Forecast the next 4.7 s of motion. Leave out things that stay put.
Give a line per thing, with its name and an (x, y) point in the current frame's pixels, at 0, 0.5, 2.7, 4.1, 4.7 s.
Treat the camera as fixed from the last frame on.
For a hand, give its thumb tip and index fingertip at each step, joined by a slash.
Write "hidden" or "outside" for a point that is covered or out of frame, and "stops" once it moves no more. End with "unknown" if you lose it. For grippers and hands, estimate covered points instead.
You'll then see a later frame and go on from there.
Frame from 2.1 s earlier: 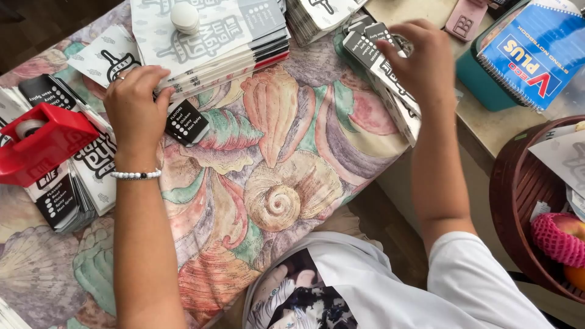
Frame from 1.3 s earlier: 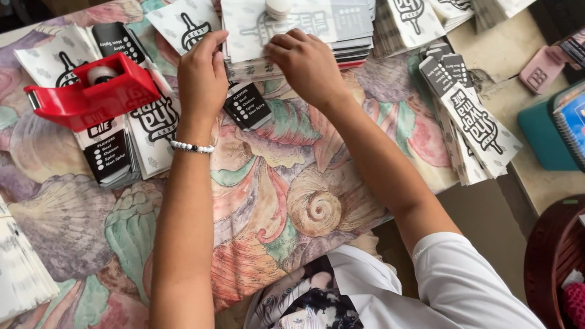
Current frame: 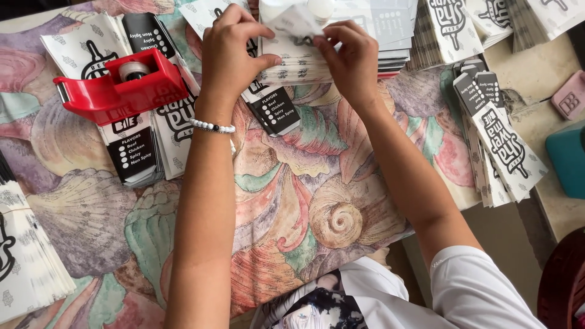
white printed shawarma wrapper sheet: (334, 20) (335, 20) outside (317, 138) (312, 148)
left hand: (281, 61)/(272, 35) (280, 44)/(272, 41) outside (289, 200)/(271, 152) (281, 179)/(277, 158)
right hand: (315, 39)/(317, 40) (314, 38)/(315, 34) (347, 50)/(350, 21) (384, 125)/(380, 120) (441, 98)/(450, 81)

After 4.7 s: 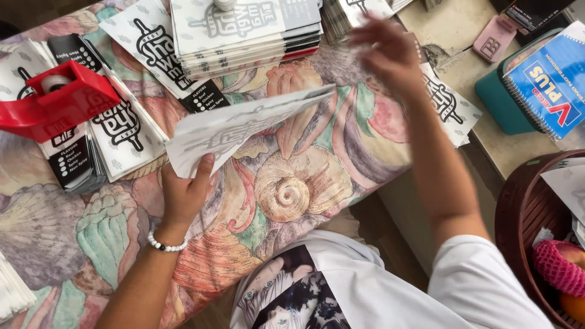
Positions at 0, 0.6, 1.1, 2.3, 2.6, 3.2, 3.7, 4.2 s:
white printed shawarma wrapper sheet: (245, 126) (261, 133) (259, 134) (248, 119) (248, 115) (263, 124) (260, 134) (270, 143)
left hand: (212, 158)/(210, 141) (208, 154)/(210, 140) (208, 156)/(210, 141) (211, 155)/(205, 133) (206, 152)/(194, 127) (215, 157)/(220, 158) (208, 152)/(211, 146) (216, 175)/(224, 164)
right hand: (354, 57)/(356, 38) (529, 31)/(527, 12) (539, 21)/outside (301, 134)/(319, 77) (299, 128)/(308, 114) (297, 132)/(303, 121) (300, 140)/(306, 127) (310, 146)/(313, 134)

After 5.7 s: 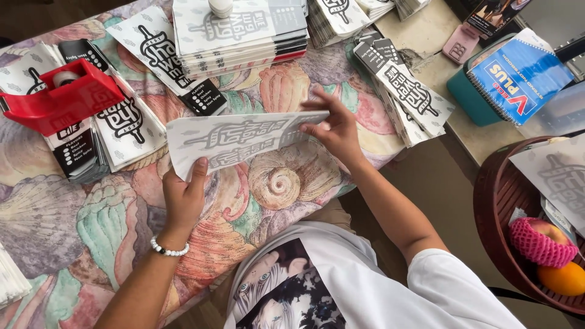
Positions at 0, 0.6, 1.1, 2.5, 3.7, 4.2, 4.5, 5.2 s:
white printed shawarma wrapper sheet: (245, 139) (238, 136) (255, 167) (267, 190) stops
left hand: (207, 155)/(212, 153) (209, 156)/(214, 154) (168, 204)/(205, 172) (205, 160)/(209, 155) (204, 161)/(214, 160) (208, 161)/(215, 163) (203, 162)/(210, 164) (221, 175)/(223, 154)
right hand: (295, 131)/(310, 89) (268, 107)/(268, 103) (273, 99)/(275, 101) (258, 143)/(255, 143) (265, 149)/(253, 148) (261, 150)/(238, 151) (263, 149)/(233, 152) (264, 147)/(240, 153)

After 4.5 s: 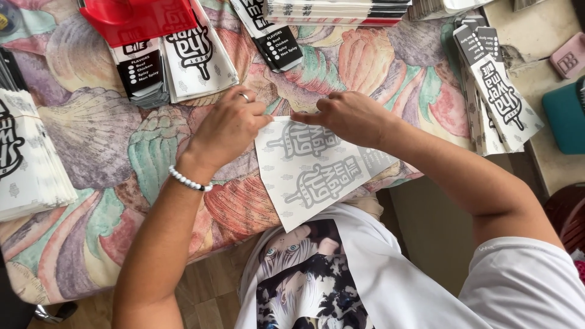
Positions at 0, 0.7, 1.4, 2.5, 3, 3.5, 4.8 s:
left hand: (264, 119)/(270, 123) (278, 137)/(286, 116) (281, 142)/(287, 116) (288, 138)/(310, 119) (287, 141)/(306, 118) (282, 135)/(289, 119) (274, 141)/(294, 121)
right hand: (329, 120)/(297, 116) (331, 119)/(303, 118) (375, 117)/(358, 111) (380, 121)/(348, 117) (403, 126)/(396, 123) (312, 135)/(306, 126) (365, 128)/(357, 120)

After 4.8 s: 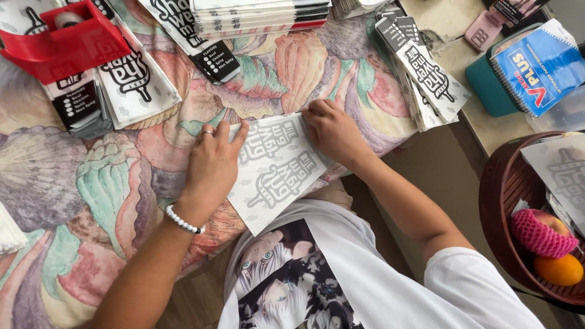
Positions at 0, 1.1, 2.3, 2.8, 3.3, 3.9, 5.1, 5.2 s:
white printed shawarma wrapper sheet: (282, 164) (280, 167) (297, 139) (264, 58) (271, 69) (301, 120) (304, 123) (305, 127)
left hand: (226, 150)/(243, 127) (230, 143)/(242, 127) (291, 119)/(286, 106) (240, 83)/(239, 81) (242, 116)/(249, 99) (234, 120)/(232, 110) (246, 160)/(250, 161) (245, 163)/(248, 162)
right hand: (312, 123)/(304, 117) (261, 145)/(247, 143) (362, 91)/(377, 69) (312, 92)/(342, 42) (321, 56)/(326, 56) (298, 79)/(301, 85) (282, 169)/(278, 159) (283, 169)/(279, 159)

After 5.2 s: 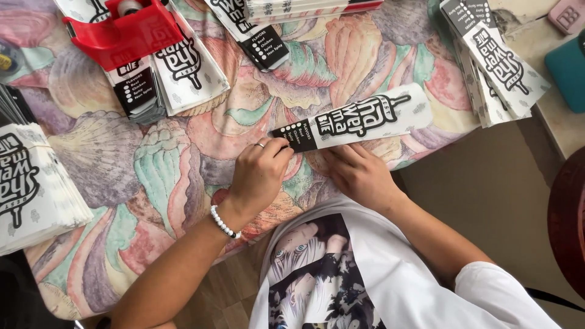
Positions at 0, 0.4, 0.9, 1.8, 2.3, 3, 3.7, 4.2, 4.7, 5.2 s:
white printed shawarma wrapper sheet: (352, 120) (345, 121) (338, 122) (339, 123) (340, 123) (342, 120) stops
left hand: (287, 155)/(290, 154) (283, 152)/(287, 151) (282, 154)/(286, 154) (288, 156)/(297, 152) (289, 157)/(299, 150) (283, 150)/(293, 151) (281, 155)/(290, 154) (283, 152)/(292, 153) (294, 145)/(296, 145) (294, 147)/(297, 145)
right hand: (326, 164)/(323, 153) (320, 151)/(320, 151) (320, 149)/(319, 149) (361, 145)/(358, 142) (373, 143)/(370, 140) (358, 141)/(355, 139) (380, 141)/(371, 137) (378, 142)/(372, 139) (339, 148)/(334, 146) (371, 143)/(366, 141)

